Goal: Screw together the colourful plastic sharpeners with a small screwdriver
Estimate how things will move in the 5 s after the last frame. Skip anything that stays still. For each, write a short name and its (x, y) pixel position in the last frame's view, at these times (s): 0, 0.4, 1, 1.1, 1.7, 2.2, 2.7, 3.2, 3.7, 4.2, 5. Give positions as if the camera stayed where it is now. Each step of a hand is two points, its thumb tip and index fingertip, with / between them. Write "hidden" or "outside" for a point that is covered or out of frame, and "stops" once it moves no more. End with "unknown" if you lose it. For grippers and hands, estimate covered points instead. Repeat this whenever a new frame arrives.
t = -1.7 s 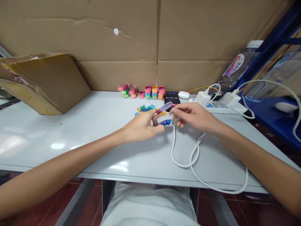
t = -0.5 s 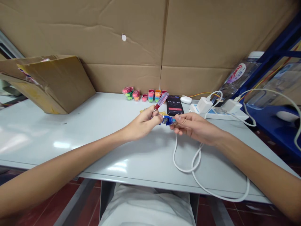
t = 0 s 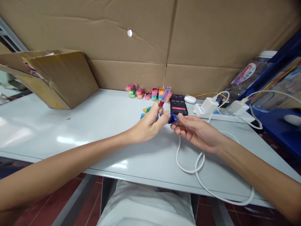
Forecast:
blue and clear plastic sharpener: (173, 118) (175, 134) (167, 119) (165, 115) (159, 103) (158, 102) (158, 102) (159, 100) (161, 100) (163, 104) (162, 103)
small screwdriver with purple and red handle: (162, 103) (171, 114) (187, 104) (186, 109) (185, 115) (184, 116) (185, 116) (186, 113) (187, 113) (188, 112) (189, 106)
left hand: (169, 113)/(161, 116) (177, 121)/(171, 127) (170, 123)/(172, 119) (168, 119)/(170, 113) (164, 106)/(162, 100) (162, 104)/(161, 101) (163, 106)/(161, 100) (159, 104)/(166, 97) (162, 102)/(166, 96) (165, 105)/(165, 99) (164, 107)/(162, 97)
right hand: (175, 113)/(171, 123) (173, 119)/(168, 114) (192, 104)/(189, 102) (189, 107)/(184, 105) (182, 116)/(175, 111) (183, 117)/(175, 112) (182, 116)/(175, 112) (182, 113)/(177, 112) (183, 112)/(179, 112) (185, 112)/(182, 110) (191, 102)/(190, 100)

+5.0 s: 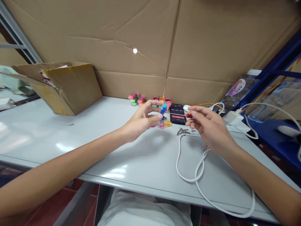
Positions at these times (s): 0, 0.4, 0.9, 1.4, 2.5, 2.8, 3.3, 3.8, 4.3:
blue and clear plastic sharpener: (163, 112) (161, 109) (163, 109) (169, 111) (176, 126) stops
small screwdriver with purple and red handle: (188, 116) (182, 121) (178, 130) (174, 135) (207, 132) (208, 128) (205, 126) (202, 126) (201, 128)
left hand: (165, 116)/(164, 106) (163, 112)/(166, 103) (164, 112)/(171, 104) (170, 114)/(173, 107) (176, 130)/(174, 119) (177, 132)/(173, 119) (177, 134)/(174, 119) (178, 136)/(176, 125) (180, 136)/(175, 125)
right hand: (190, 111)/(189, 110) (179, 125)/(177, 120) (176, 130)/(170, 131) (167, 142)/(169, 133) (181, 129)/(185, 127) (182, 127)/(186, 125) (180, 128)/(186, 123) (179, 131)/(186, 122) (180, 132)/(187, 121)

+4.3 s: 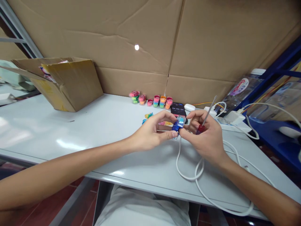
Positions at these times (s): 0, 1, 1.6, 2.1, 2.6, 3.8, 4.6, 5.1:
blue and clear plastic sharpener: (177, 126) (177, 125) (176, 123) (165, 115) (165, 111) (165, 111) (164, 111) (166, 113)
small screwdriver with purple and red handle: (202, 127) (204, 123) (205, 124) (188, 125) (186, 126) (187, 125) (194, 115) (196, 115)
left hand: (181, 135)/(176, 124) (180, 134)/(176, 123) (179, 131)/(174, 122) (165, 118)/(168, 109) (165, 115)/(169, 106) (165, 116)/(168, 105) stops
right hand: (181, 130)/(188, 119) (181, 128)/(189, 118) (180, 128)/(189, 119) (182, 123)/(177, 124) (181, 126)/(178, 125) (185, 125)/(180, 122) (193, 114)/(197, 109) (195, 113)/(202, 106)

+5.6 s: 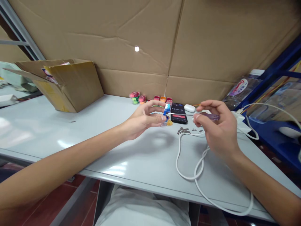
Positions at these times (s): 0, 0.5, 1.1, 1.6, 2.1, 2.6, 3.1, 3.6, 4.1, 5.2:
blue and clear plastic sharpener: (166, 114) (167, 115) (167, 115) (166, 114) (165, 115) (163, 115) (164, 120) (165, 128) (165, 130) (168, 123)
small screwdriver with purple and red handle: (195, 116) (196, 117) (197, 116) (195, 118) (193, 118) (187, 121) (198, 117) (185, 133) (190, 125) (194, 127)
left hand: (168, 118)/(166, 107) (169, 120)/(167, 109) (169, 120)/(167, 109) (169, 120)/(166, 109) (168, 120)/(165, 109) (166, 121)/(164, 110) (164, 129)/(171, 112) (163, 133)/(171, 112) (161, 136)/(166, 126) (168, 125)/(170, 119)
right hand: (195, 114)/(202, 106) (196, 113)/(202, 106) (194, 116)/(202, 106) (195, 112)/(199, 108) (189, 117)/(195, 109) (183, 118)/(185, 115) (185, 117)/(184, 120) (182, 132)/(170, 125) (184, 127)/(171, 120) (181, 129)/(177, 122)

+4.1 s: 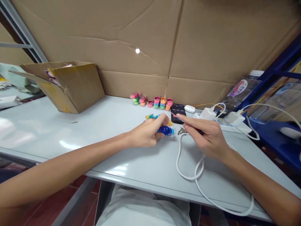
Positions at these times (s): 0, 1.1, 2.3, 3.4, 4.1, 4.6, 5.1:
blue and clear plastic sharpener: (166, 131) (168, 124) (174, 129) stops
small screwdriver with purple and red handle: (190, 126) (194, 128) (200, 124) (201, 124) (202, 125) (199, 123) (202, 124)
left hand: (162, 137)/(166, 127) (168, 126)/(170, 120) (179, 138)/(182, 125) (180, 137)/(184, 126) (179, 136)/(181, 124) (181, 135)/(182, 126) (177, 129)/(178, 119)
right hand: (184, 128)/(171, 121) (181, 130)/(177, 123) (179, 130)/(184, 120) (180, 131)/(190, 121) (179, 131)/(190, 121) (178, 130)/(190, 121) (180, 127)/(195, 127)

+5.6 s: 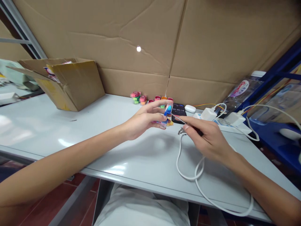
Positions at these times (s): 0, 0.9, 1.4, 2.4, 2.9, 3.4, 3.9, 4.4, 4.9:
blue and clear plastic sharpener: (166, 115) (166, 117) (165, 117) (165, 115) (164, 105) (169, 111) (165, 103) (166, 105) (168, 108)
small screwdriver with purple and red handle: (189, 125) (189, 127) (190, 126) (195, 115) (176, 128) (184, 129) (182, 127) (183, 128) (186, 127)
left hand: (168, 119)/(175, 103) (167, 120)/(175, 104) (166, 120)/(174, 105) (166, 120)/(173, 103) (166, 113)/(174, 98) (169, 116)/(177, 104) (165, 107)/(172, 99) (167, 110)/(173, 100) (169, 113)/(174, 102)
right hand: (185, 126)/(175, 120) (185, 128)/(173, 119) (188, 126)/(180, 118) (196, 109)/(196, 108) (172, 135)/(175, 129) (180, 122)/(175, 129) (179, 127)/(172, 123) (178, 128)/(174, 125) (178, 126)/(174, 126)

